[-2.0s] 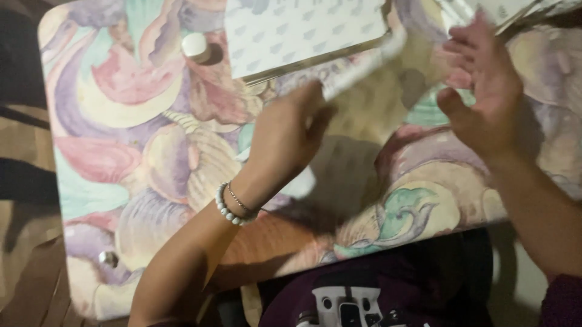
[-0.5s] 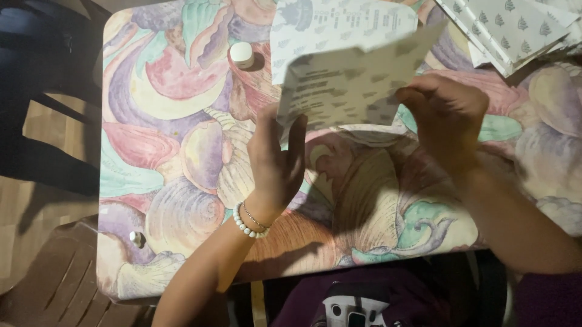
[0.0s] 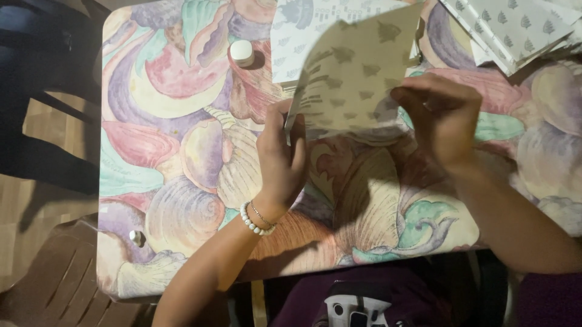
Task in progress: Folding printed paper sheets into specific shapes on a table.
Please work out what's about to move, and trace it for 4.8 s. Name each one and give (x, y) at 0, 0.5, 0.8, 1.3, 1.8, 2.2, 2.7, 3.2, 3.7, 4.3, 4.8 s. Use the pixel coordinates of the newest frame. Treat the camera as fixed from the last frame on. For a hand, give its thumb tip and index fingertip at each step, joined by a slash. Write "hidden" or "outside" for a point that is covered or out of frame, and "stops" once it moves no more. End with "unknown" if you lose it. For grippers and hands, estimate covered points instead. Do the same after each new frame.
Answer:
leaf-patterned printed paper sheet: (353, 77) (396, 153) (380, 148) (377, 142) (397, 152) (385, 156) (383, 155) (387, 155) (388, 158) (389, 156) (382, 157)
left hand: (295, 128)/(301, 111) (311, 122)/(310, 102) (312, 135)/(314, 132) (302, 137)/(305, 136) (324, 184)/(324, 181) (323, 195)/(323, 184) (321, 191)/(324, 185) (318, 189)/(323, 183) (297, 196)/(319, 190) stops
right hand: (398, 96)/(401, 87) (410, 102)/(412, 118) (394, 100)/(391, 114) (351, 206)/(345, 193) (343, 225)/(340, 196) (364, 215)/(353, 198) (364, 186)/(355, 181) (370, 187)/(357, 181) (407, 185)/(397, 178) (383, 190)/(370, 162) (382, 151)/(377, 148)

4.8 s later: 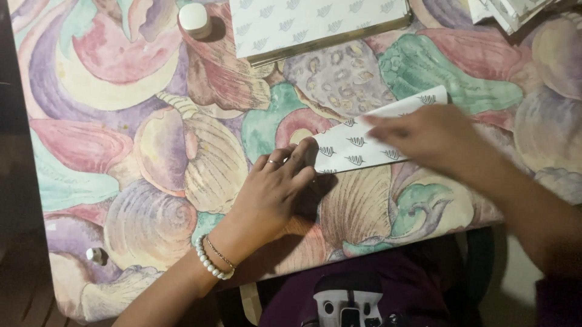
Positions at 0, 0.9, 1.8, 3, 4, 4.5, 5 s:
left hand: (284, 190)/(304, 182) (297, 187)/(330, 180) (291, 189)/(327, 170) (278, 195)/(328, 162) (288, 186)/(320, 174) (298, 188)/(327, 172) (309, 192)/(351, 168)
right hand: (373, 130)/(367, 126) (430, 159)/(413, 156) (354, 146)/(345, 121) (410, 162)/(397, 151) (424, 165)/(404, 159) (362, 163)/(351, 122) (434, 113)/(436, 103)

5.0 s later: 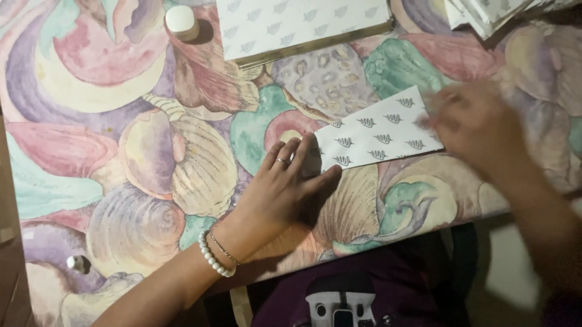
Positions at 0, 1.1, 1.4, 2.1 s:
left hand: (300, 189)/(341, 165) (291, 179)/(331, 161) (292, 180)/(337, 161) (296, 186)/(324, 171)
right hand: (420, 111)/(422, 102) (437, 158)/(427, 146) (440, 157)/(428, 146) (356, 160)/(344, 124)

